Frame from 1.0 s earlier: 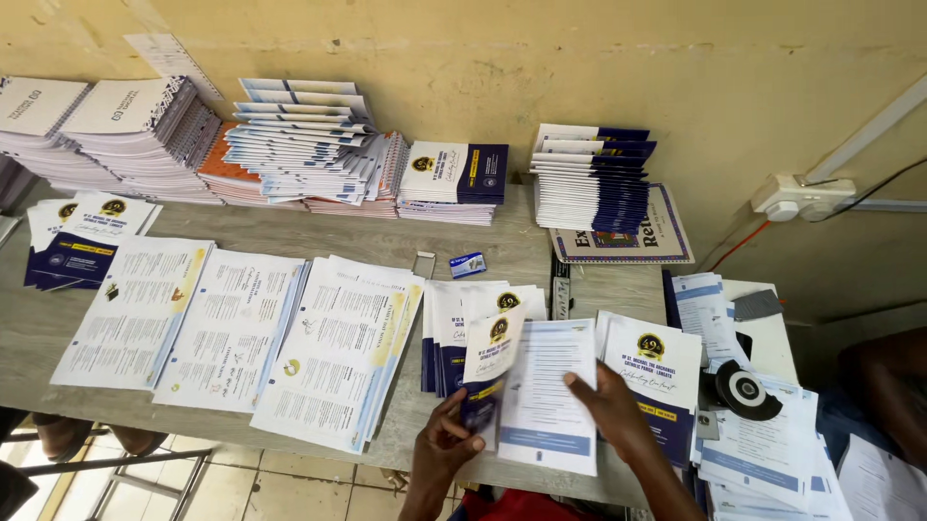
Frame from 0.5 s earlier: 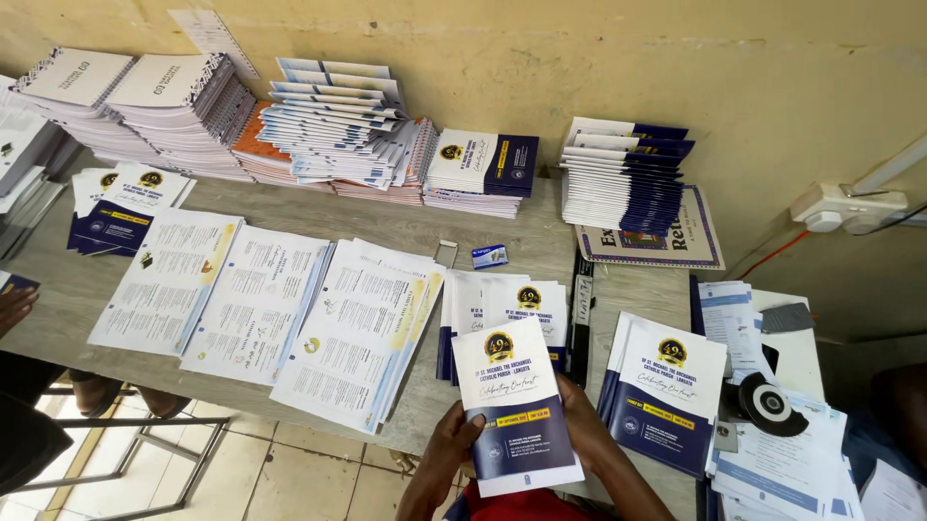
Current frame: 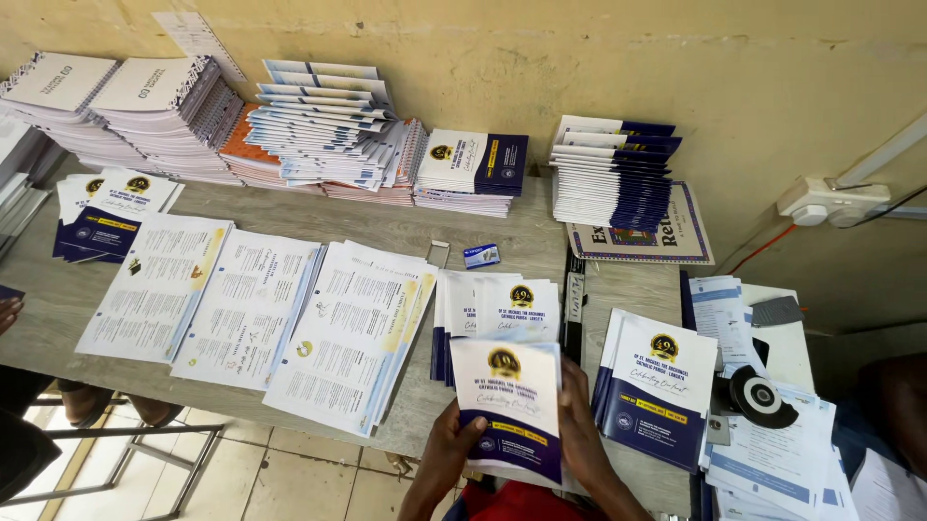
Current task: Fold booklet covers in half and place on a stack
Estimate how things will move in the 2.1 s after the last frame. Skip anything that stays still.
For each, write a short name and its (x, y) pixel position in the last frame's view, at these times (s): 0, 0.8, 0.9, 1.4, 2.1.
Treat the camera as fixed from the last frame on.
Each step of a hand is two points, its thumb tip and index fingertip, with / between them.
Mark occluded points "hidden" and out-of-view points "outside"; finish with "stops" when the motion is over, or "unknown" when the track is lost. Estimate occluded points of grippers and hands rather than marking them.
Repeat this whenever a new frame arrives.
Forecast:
white and navy booklet: (507, 408) (519, 422) (518, 423) (676, 376) (703, 376)
left hand: (486, 418)/(492, 400) (495, 426)/(495, 417) (498, 425)/(498, 415) (650, 438)/(658, 416) (650, 427)/(661, 422)
right hand: (560, 397)/(547, 363) (531, 425)/(525, 422) (538, 422)/(530, 420) (699, 399)/(697, 390) (735, 470)/(759, 454)

